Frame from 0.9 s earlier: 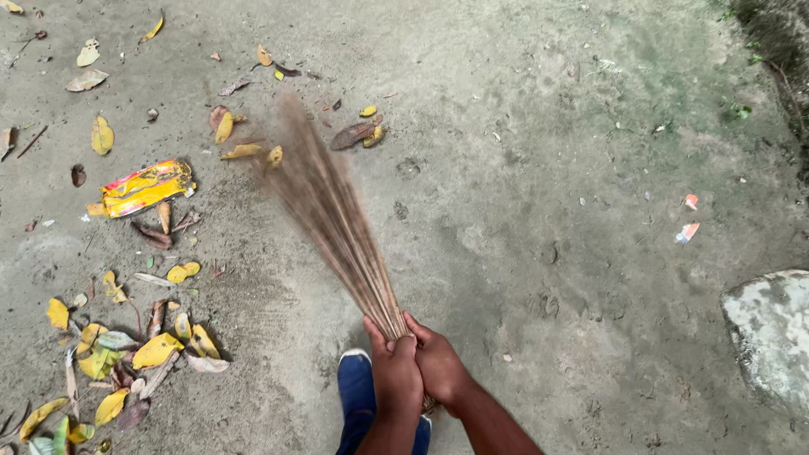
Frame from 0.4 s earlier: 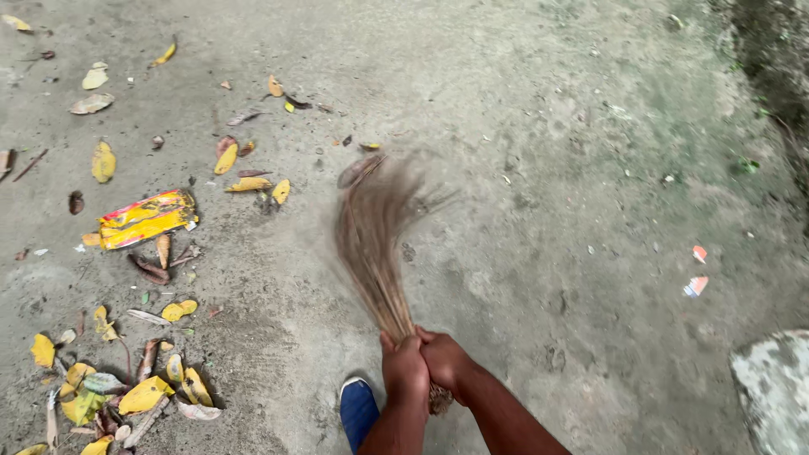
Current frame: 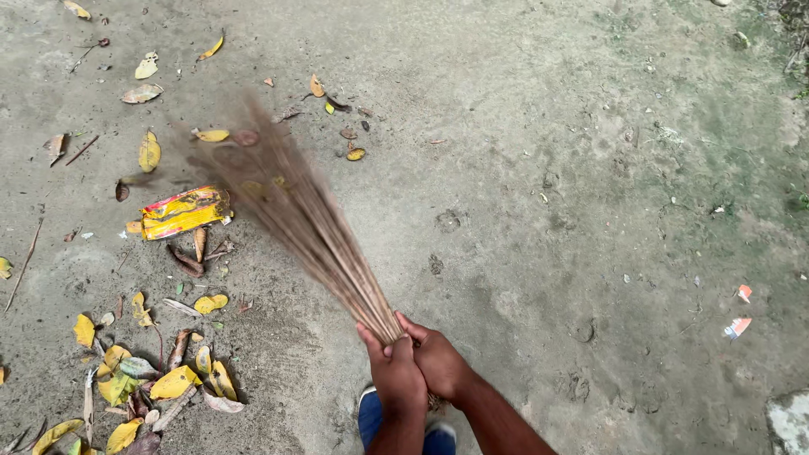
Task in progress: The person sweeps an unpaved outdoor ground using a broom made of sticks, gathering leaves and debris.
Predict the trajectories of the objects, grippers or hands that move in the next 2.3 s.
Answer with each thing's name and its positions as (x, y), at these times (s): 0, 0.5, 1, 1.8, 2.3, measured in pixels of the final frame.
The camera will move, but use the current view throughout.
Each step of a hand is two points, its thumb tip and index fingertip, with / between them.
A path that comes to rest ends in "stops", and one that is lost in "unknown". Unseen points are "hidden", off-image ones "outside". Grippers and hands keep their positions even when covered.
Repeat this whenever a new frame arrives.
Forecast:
stick broom: (316, 246) (386, 234) (354, 161) (335, 147) (372, 119)
left hand: (400, 336)/(358, 326) (417, 291)/(394, 287) (433, 233)/(396, 231) (429, 194)/(394, 212) (405, 160)/(391, 165)
right hand: (393, 349)/(399, 315) (419, 297)/(418, 286) (426, 233)/(427, 208) (430, 191)/(421, 177) (407, 154)/(406, 154)

